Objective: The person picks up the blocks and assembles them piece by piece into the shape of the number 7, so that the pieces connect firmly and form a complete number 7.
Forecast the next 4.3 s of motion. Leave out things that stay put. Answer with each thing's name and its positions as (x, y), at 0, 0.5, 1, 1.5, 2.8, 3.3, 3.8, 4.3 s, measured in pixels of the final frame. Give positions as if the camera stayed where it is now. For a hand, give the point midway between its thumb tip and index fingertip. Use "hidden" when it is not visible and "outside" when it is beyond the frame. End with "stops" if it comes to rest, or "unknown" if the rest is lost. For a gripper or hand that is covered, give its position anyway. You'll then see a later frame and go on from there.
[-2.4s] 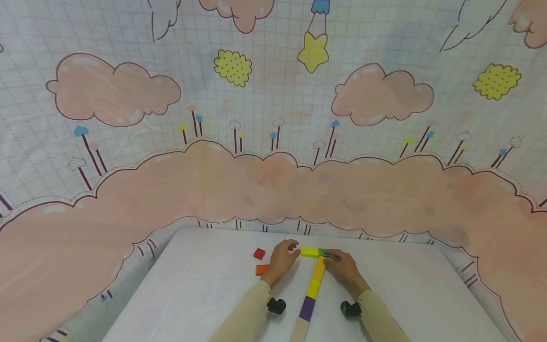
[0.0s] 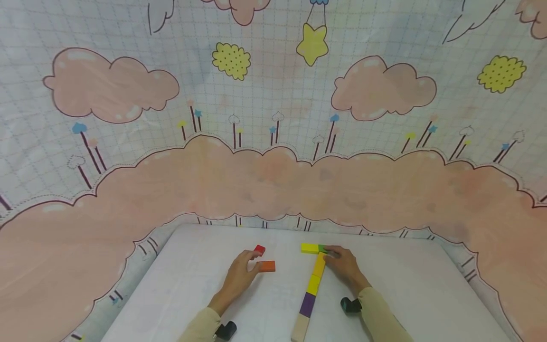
orange rectangular block: (266, 266) (266, 266) (266, 266) (265, 266) (256, 269) (261, 266) (268, 250) (274, 247)
left hand: (256, 259) (251, 266) (252, 268) (253, 266) (245, 267) (249, 263) (256, 253) (263, 249)

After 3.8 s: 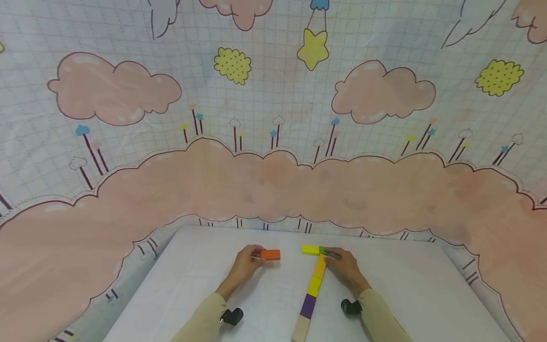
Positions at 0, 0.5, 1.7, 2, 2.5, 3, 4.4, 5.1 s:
orange rectangular block: (271, 255) (277, 251) (287, 249) (288, 249) (290, 249) stops
left hand: (258, 256) (264, 252) (276, 250) (277, 249) stops

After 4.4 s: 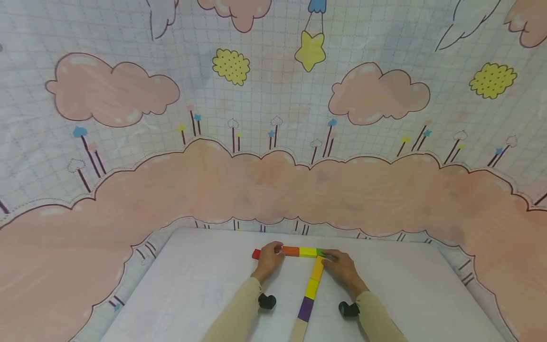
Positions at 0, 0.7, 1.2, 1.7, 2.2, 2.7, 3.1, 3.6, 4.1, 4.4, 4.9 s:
left hand: (278, 249) (278, 252) (276, 249) (267, 243) (257, 240) (248, 241) (247, 248) (248, 251) stops

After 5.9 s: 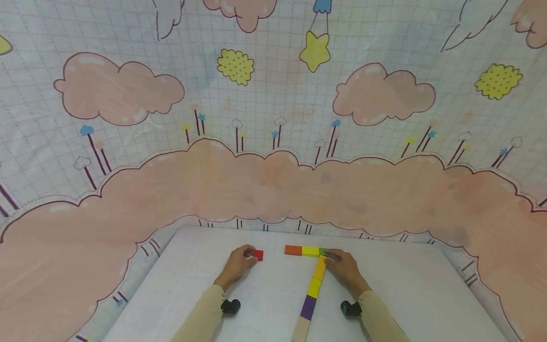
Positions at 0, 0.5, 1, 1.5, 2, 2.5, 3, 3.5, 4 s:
small red block: (258, 256) (259, 255) (263, 252) (268, 250) (272, 250) (277, 249) (279, 249) stops
left hand: (251, 255) (251, 255) (256, 252) (261, 250) (265, 249) (269, 249) (272, 249) stops

